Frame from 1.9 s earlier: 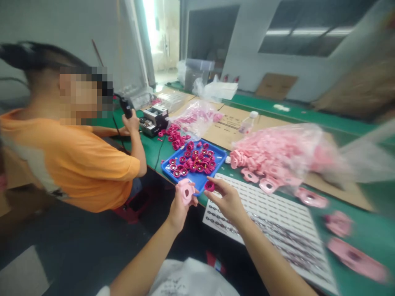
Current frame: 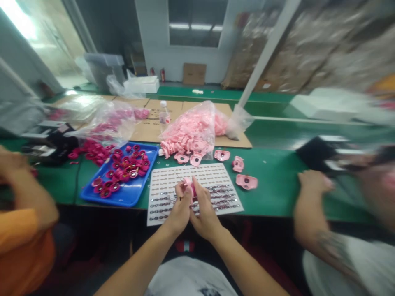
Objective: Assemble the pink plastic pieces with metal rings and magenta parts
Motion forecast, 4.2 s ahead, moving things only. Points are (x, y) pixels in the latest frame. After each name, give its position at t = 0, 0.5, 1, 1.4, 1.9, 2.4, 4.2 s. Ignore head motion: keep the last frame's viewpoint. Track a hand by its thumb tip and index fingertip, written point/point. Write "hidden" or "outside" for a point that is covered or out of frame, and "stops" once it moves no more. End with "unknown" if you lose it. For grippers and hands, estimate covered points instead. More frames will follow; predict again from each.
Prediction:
pink plastic shell: (188, 186) (224, 176) (251, 168) (255, 169) (255, 169) (255, 169) hidden
small metal ring: hidden hidden hidden hidden (198, 192) (197, 190) (217, 185)
left hand: (189, 191)/(192, 183) (196, 203)/(196, 190) (167, 199)/(169, 192) (166, 203)/(168, 196) (180, 195)/(186, 192) (197, 196)/(203, 204) (189, 154)/(190, 152)

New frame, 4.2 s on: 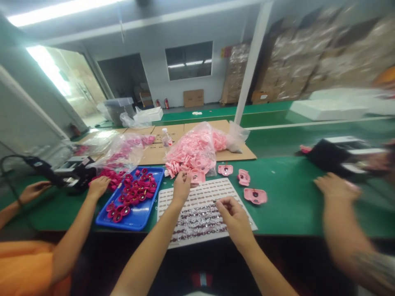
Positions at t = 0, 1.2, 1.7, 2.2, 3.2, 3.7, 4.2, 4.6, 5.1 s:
pink plastic shell: (184, 175) (149, 220) (112, 241) (122, 226) (172, 209) (180, 209) (195, 202) (204, 202) (244, 186)
magenta round part: hidden hidden hidden (123, 200) (168, 210) (181, 209) (199, 208) (213, 208) hidden
left hand: (185, 174)/(187, 172) (134, 232)/(128, 215) (89, 252)/(94, 240) (95, 235)/(107, 220) (158, 220)/(172, 201) (174, 216)/(180, 195) (197, 207)/(199, 195) (206, 205)/(209, 197) (223, 208)/(220, 197)
right hand: (220, 204)/(222, 207) (133, 215)/(130, 215) (125, 201)/(118, 197) (123, 205)/(123, 195) (175, 209)/(174, 210) (189, 205)/(186, 208) unknown

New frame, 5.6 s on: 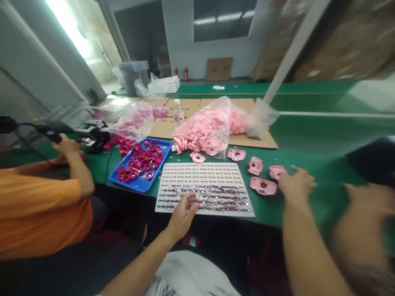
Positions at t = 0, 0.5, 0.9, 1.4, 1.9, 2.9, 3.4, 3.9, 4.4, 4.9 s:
pink plastic shell: (197, 157) (197, 157) (197, 157) (197, 157) (197, 157) (188, 157) (174, 159) (168, 168) (160, 183) (120, 194)
small metal ring: hidden hidden hidden (162, 187) (184, 185) (209, 175) (174, 163) hidden hidden hidden
left hand: (196, 206)/(197, 196) (160, 208)/(162, 200) (154, 198)/(157, 193) (159, 187)/(164, 187) (182, 185)/(185, 187) (186, 155)/(187, 156) (169, 160)/(170, 155) (163, 166)/(163, 158) (151, 184)/(149, 169) (97, 190)/(112, 182)
right hand: (284, 170)/(294, 167) (174, 187)/(174, 188) (169, 187)/(169, 188) (168, 189)/(167, 187) (190, 186)/(191, 188) (216, 176)/(216, 179) (179, 164)/(179, 166) (165, 162)/(166, 164) (147, 172)/(149, 171) (137, 177)/(139, 173)

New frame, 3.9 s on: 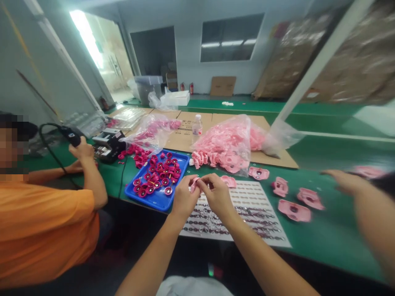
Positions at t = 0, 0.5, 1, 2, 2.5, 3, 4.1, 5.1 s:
pink plastic shell: (194, 185) (186, 201) (139, 211) (165, 205) (164, 202) (164, 204) (179, 211) (196, 213)
magenta round part: hidden hidden (162, 192) (170, 201) (168, 204) (168, 205) (178, 211) (201, 214)
left hand: (198, 185)/(197, 177) (188, 206)/(185, 188) (125, 209)/(138, 199) (152, 214)/(166, 193) (148, 208)/(164, 191) (146, 211)/(164, 193) (167, 220)/(180, 199) (208, 220)/(202, 201)
right hand: (204, 183)/(202, 183) (183, 192)/(183, 190) (162, 194)/(163, 189) (171, 206)/(171, 204) (173, 205)/(171, 199) (173, 204)/(172, 198) (185, 208)/(186, 208) (211, 215)/(209, 214)

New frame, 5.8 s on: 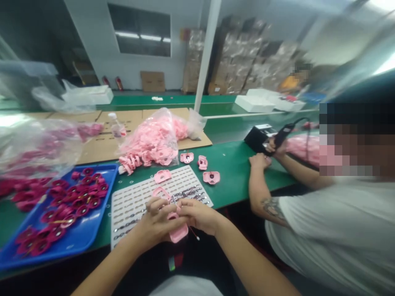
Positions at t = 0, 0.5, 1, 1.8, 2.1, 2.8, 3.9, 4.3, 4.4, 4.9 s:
pink plastic shell: (178, 228) (222, 161) (215, 166) (216, 166) (216, 166) (216, 166) (216, 166) (216, 166) hidden hidden
pink plastic shell: (162, 175) (162, 175) (162, 175) (162, 175) (162, 175) (162, 175) (162, 175) (163, 175) (163, 175) (164, 189)
small metal ring: hidden hidden hidden hidden hidden (99, 289) (171, 220) (186, 208) (187, 208) hidden
left hand: (176, 230)/(182, 223) (166, 226)/(165, 207) (124, 282)/(121, 263) outside outside outside (149, 215)/(152, 216) (160, 180)/(156, 176) (165, 178)/(160, 172) (162, 202)/(161, 192)
right hand: (181, 212)/(179, 212) (222, 159)/(222, 159) (205, 167)/(207, 164) (126, 228)/(127, 231) (121, 224)/(124, 222) (108, 290)/(113, 286) (178, 219)/(179, 226) (192, 208)/(194, 214) (193, 208)/(195, 214) (178, 201)/(175, 201)

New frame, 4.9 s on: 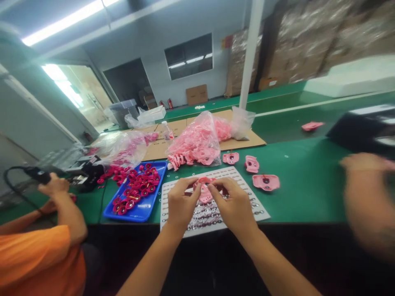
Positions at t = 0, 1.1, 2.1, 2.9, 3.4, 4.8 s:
pink plastic shell: (204, 183) (137, 218) (141, 207) (168, 207) (176, 214) (183, 217)
magenta round part: hidden hidden (149, 227) (192, 224) (197, 228) (185, 215)
left hand: (201, 187)/(201, 179) (121, 227)/(116, 211) (126, 212)/(135, 206) (136, 209)/(167, 199) (145, 224)/(176, 204) (187, 219)/(186, 204)
right hand: (217, 187)/(214, 188) (140, 201)/(141, 196) (147, 234)/(155, 219) (190, 231)/(197, 212) (195, 236)/(202, 215) (191, 221)/(190, 215)

